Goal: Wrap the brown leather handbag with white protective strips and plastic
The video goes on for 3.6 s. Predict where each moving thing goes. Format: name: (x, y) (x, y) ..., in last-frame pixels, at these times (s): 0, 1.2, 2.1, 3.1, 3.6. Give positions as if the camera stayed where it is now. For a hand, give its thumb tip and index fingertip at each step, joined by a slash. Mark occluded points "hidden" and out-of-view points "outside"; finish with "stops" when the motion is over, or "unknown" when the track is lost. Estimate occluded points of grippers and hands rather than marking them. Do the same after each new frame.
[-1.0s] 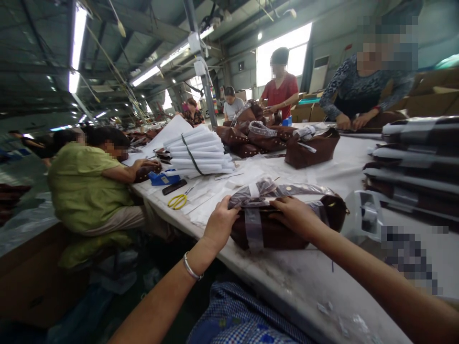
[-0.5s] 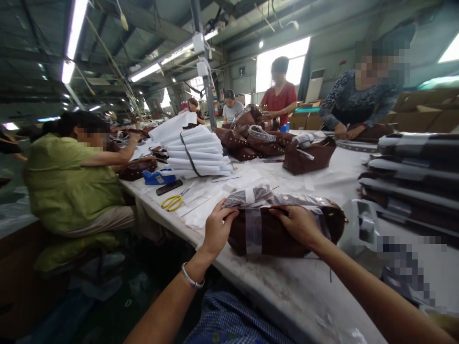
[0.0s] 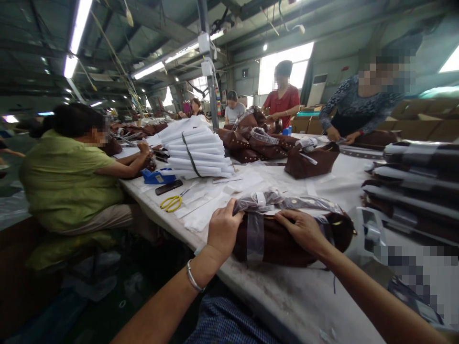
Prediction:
brown leather handbag with protective strips: (290, 232) (284, 232) (275, 229) (285, 240) (288, 241)
left hand: (240, 218)/(244, 214) (234, 217)/(238, 211) (231, 212)/(233, 212) (241, 204)/(244, 204) (278, 253)/(277, 227)
right hand: (276, 215)/(275, 222) (269, 235)/(269, 215) (289, 221)/(290, 206) (274, 211)/(279, 216) (278, 244)/(275, 219)

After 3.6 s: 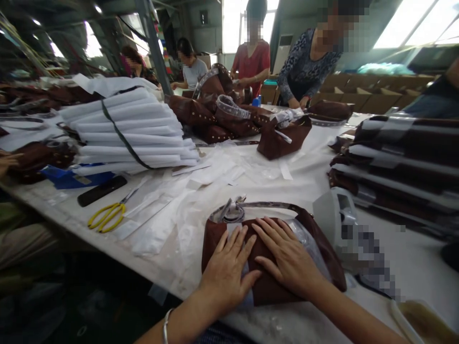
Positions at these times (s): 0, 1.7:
brown leather handbag with protective strips: (273, 254) (255, 255)
small plastic tub with yellowish contents: (423, 324) outside
left hand: (261, 272)/(259, 236) (218, 263)/(211, 240)
right hand: (260, 257)/(255, 226) (425, 297)/outside

